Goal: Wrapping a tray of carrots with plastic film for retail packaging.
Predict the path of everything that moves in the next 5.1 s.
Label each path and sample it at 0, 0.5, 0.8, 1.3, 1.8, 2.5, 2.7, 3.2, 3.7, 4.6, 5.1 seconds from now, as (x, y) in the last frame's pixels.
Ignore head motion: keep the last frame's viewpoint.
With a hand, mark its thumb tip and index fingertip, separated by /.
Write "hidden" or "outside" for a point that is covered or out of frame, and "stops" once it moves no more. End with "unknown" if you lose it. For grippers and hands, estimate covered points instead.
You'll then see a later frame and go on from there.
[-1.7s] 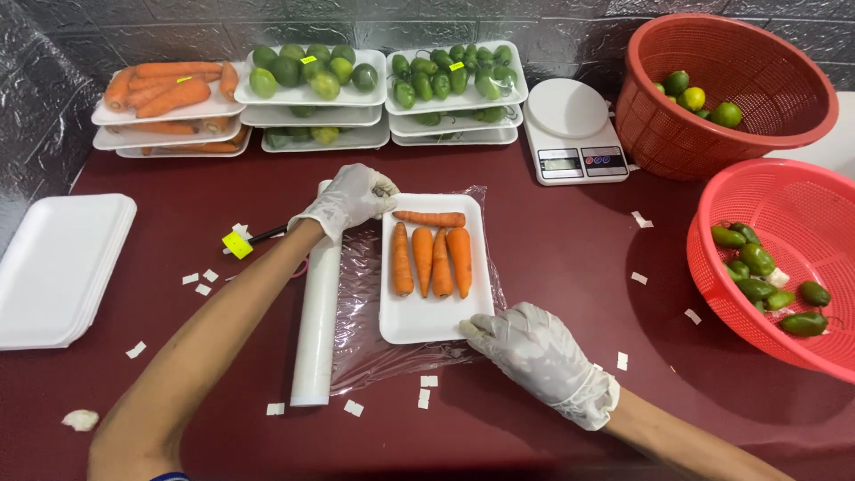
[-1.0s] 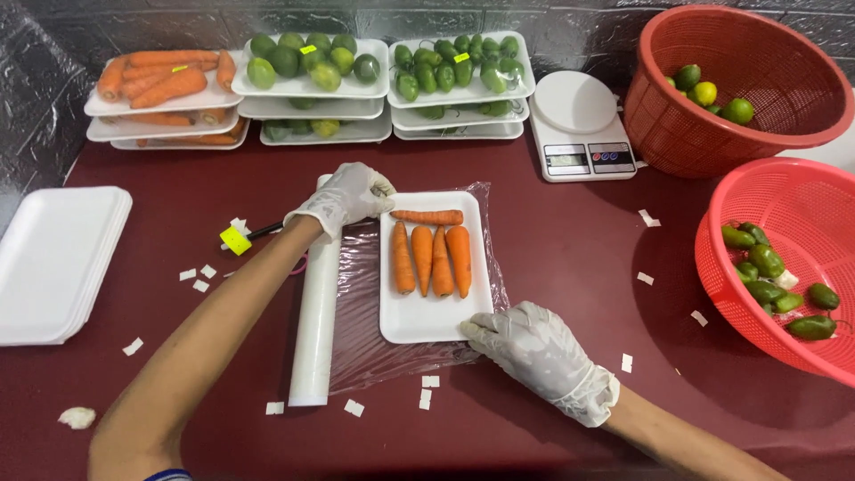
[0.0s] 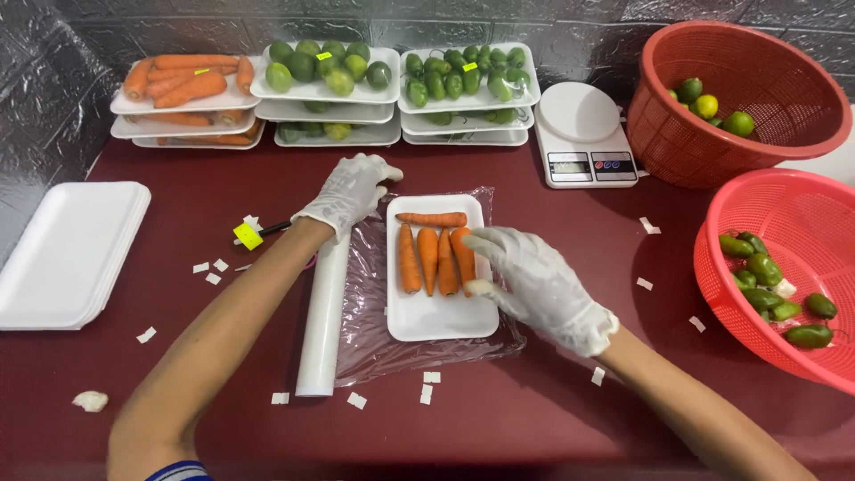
roll of plastic film: (327, 286) (327, 286) (327, 286) (331, 283) (328, 278) (300, 270) (306, 265) (371, 246) (420, 249) (450, 263) (453, 260)
left hand: (384, 190)/(399, 180) (391, 195)/(393, 186) (374, 185)/(381, 166) (373, 253)/(315, 252) (347, 268)/(317, 232) (309, 251)/(316, 240) (310, 247)/(312, 235) (386, 227)/(375, 222) (435, 229)/(418, 220) (441, 259)/(444, 238) (434, 276)/(441, 239)
right hand: (468, 288)/(467, 243) (425, 270)/(418, 210) (414, 286)/(396, 223) (404, 287)/(385, 243) (405, 288)/(384, 243) (403, 286)/(384, 241) (405, 288)/(386, 243) (410, 269)/(406, 224) (489, 251)/(487, 238) (436, 248)/(454, 224) (444, 239)/(461, 222)

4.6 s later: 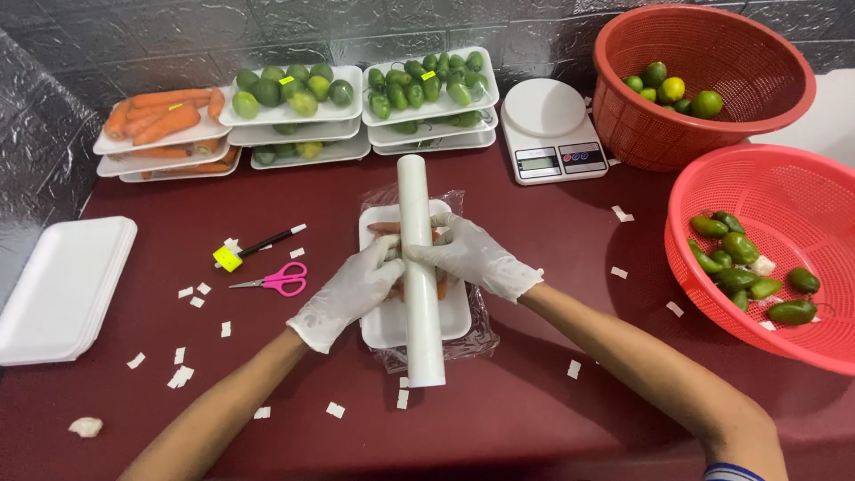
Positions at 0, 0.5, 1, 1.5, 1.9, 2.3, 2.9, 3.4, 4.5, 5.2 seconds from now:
roll of plastic film: (419, 270) (421, 267) (442, 261) (439, 258) (450, 261) (457, 264) (433, 262) (445, 263) (445, 268) (456, 264)
left hand: (408, 266)/(414, 245) (407, 283)/(412, 247) stops
right hand: (396, 257)/(420, 231) (405, 247)/(428, 229) (424, 243)/(456, 221) (421, 243)/(451, 219) (429, 240)/(462, 218) (444, 239)/(457, 227) (388, 263)/(454, 197) (426, 271)/(473, 204) (417, 308)/(468, 233) (431, 291)/(462, 223)

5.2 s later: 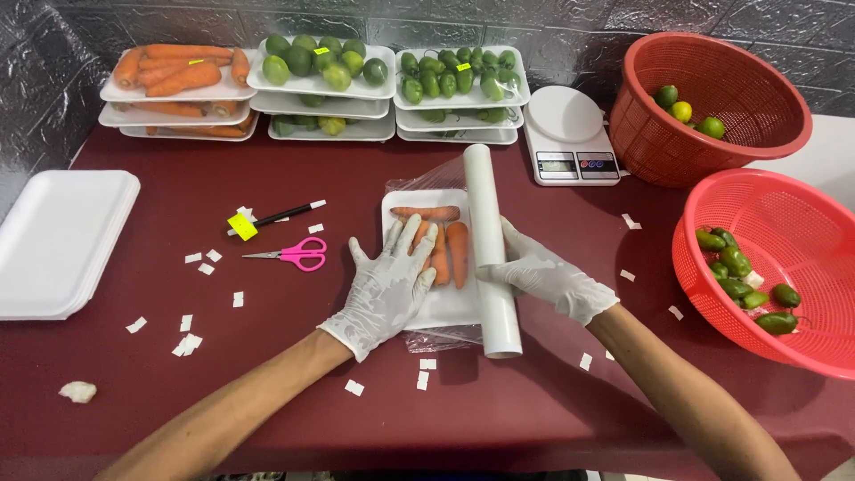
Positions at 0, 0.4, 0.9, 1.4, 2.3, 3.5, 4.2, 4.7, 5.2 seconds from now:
roll of plastic film: (489, 250) (505, 239) (513, 246) (520, 252) (518, 257) (536, 256) (524, 261) stops
left hand: (432, 269)/(436, 229) (435, 269)/(437, 227) (435, 270)/(438, 228) (434, 275)/(434, 232) (409, 181)/(415, 171) (402, 183)/(407, 173) stops
right hand: (467, 273)/(493, 212) (482, 254)/(490, 243) (497, 227)/(490, 248) (502, 219)/(499, 242) (497, 228)/(507, 240) (512, 236)/(515, 203) (487, 222)/(504, 215) (490, 194)/(509, 190) (484, 203)/(481, 169)

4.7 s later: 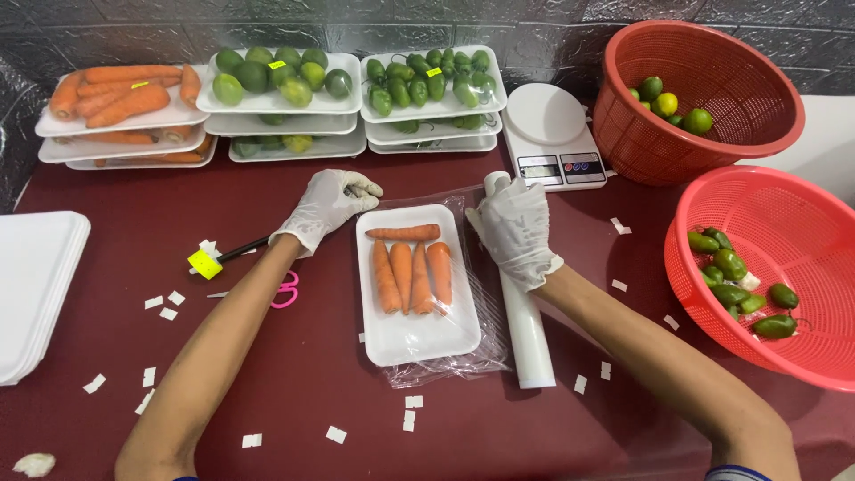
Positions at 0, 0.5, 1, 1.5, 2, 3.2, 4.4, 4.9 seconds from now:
left hand: (375, 205)/(379, 194) (375, 205)/(379, 192) (376, 209)/(379, 194) (373, 208)/(386, 210) (361, 217)/(383, 210) (355, 202)/(377, 196) (466, 324)/(460, 300) (468, 317)/(468, 300)
right hand: (474, 210)/(494, 206) (469, 217)/(464, 182) (467, 224)/(467, 212) (466, 225)/(438, 203) (464, 225)/(455, 207) (466, 249)/(454, 210) (485, 283)/(483, 268) (487, 337)/(489, 323)

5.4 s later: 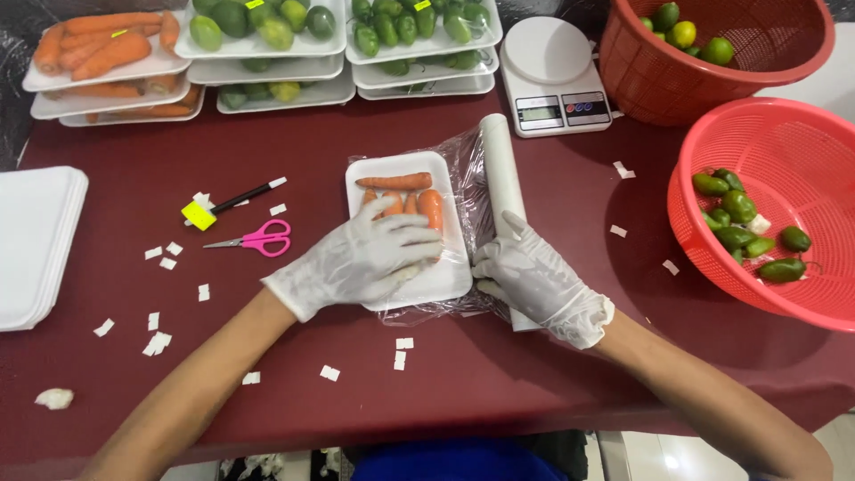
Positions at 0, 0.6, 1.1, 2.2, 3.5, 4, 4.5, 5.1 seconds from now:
left hand: (422, 270)/(441, 250) (390, 307)/(382, 299) (373, 317)/(376, 310) (384, 356)/(402, 318) (377, 350)/(390, 316) (379, 349)/(392, 312) (375, 346)/(382, 319) (359, 296)/(375, 272)
right hand: (477, 294)/(480, 275) (479, 290)/(484, 272) (482, 292)/(485, 271) (477, 347)/(459, 312) (482, 354)/(457, 307) (486, 346)/(460, 301) (480, 348)/(456, 306) (484, 270)/(481, 255)

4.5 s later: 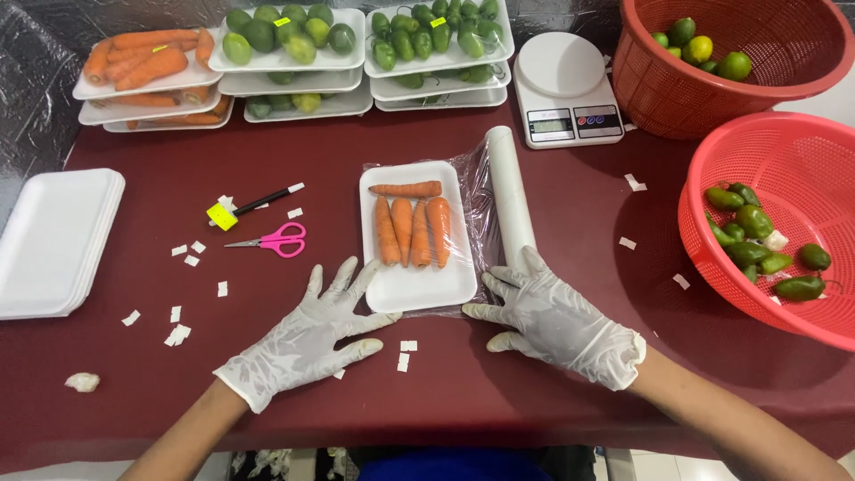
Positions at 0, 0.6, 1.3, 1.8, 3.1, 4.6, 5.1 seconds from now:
left hand: (381, 346)/(390, 320) (366, 296)/(383, 273) (377, 161)/(379, 154) (374, 168)/(379, 153) (400, 169)/(400, 164) (407, 158)/(405, 160) (412, 163)/(410, 164)
right hand: (485, 353)/(462, 311) (490, 276)/(488, 262) (422, 154)/(415, 145) (425, 158)/(423, 152) (407, 165)/(409, 155) (427, 161)/(424, 151) (435, 160)/(435, 155)

